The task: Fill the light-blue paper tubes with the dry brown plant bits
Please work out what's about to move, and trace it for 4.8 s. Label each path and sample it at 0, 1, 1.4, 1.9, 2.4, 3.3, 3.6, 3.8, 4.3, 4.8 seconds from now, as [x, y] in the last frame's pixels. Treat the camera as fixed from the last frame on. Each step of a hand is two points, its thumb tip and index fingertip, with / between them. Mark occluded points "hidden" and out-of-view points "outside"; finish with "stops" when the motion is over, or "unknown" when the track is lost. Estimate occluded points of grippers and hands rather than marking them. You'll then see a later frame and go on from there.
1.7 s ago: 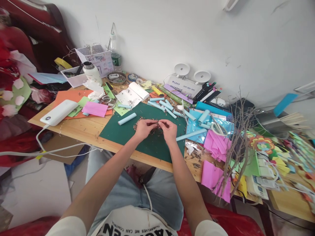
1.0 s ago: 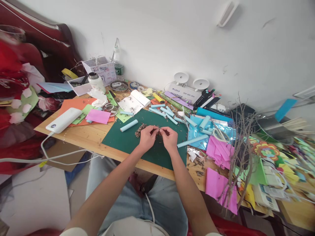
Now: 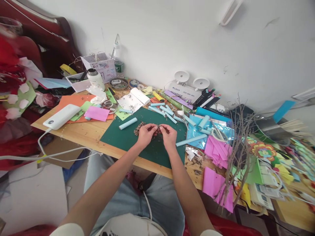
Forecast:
right hand: [161, 127]/[160, 127] [161, 129]/[157, 125] [160, 129]/[156, 128] [160, 129]/[157, 129] [159, 128]/[156, 125] [161, 127]/[159, 125] [158, 129]/[155, 126] [158, 129]/[154, 124] [161, 128]/[158, 127] [161, 126]/[159, 125]

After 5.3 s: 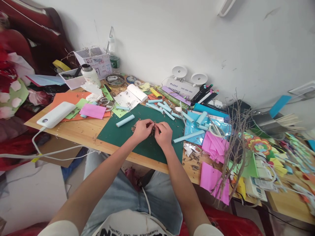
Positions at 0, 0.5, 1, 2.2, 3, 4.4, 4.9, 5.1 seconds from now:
left hand: [154, 124]/[154, 127] [155, 123]/[155, 125] [151, 130]/[155, 130] [151, 123]/[154, 124] [154, 121]/[155, 122] [153, 125]/[155, 125] stops
right hand: [157, 125]/[153, 125] [161, 123]/[159, 125] [160, 126]/[155, 124] [158, 125]/[154, 122] [159, 122]/[159, 121] [156, 125]/[155, 124] stops

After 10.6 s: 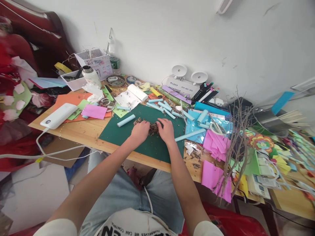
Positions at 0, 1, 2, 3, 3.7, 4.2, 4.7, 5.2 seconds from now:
left hand: [148, 127]/[148, 127] [144, 125]/[146, 125] [155, 122]/[157, 123] [151, 120]/[154, 123] [155, 121]/[155, 121] [155, 123]/[156, 123] [157, 123]/[155, 122] [156, 125]/[156, 122]
right hand: [158, 122]/[157, 120] [151, 128]/[151, 123] [158, 123]/[154, 122] [162, 120]/[158, 121] [158, 123]/[156, 119] [158, 124]/[154, 123] [161, 122]/[158, 122] [158, 124]/[156, 124]

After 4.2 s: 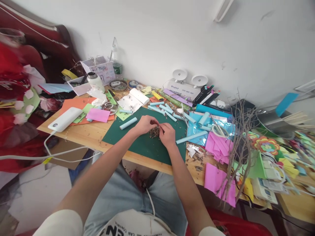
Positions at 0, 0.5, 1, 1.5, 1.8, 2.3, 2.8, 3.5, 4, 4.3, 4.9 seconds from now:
right hand: [160, 128]/[156, 127] [163, 126]/[160, 126] [160, 128]/[158, 128] [159, 127]/[157, 124] [160, 127]/[157, 127] [162, 127]/[160, 127] [162, 130]/[162, 131] [164, 127]/[161, 127] [164, 126]/[162, 126] [163, 128]/[160, 125] [160, 132]/[158, 128]

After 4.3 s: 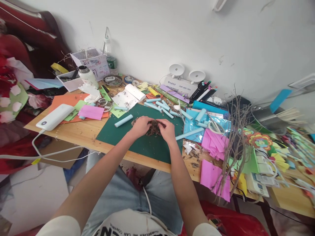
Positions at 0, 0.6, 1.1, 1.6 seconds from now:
left hand: [150, 123]/[155, 122] [150, 124]/[152, 125] [148, 128]/[147, 125] [146, 130]/[149, 123]

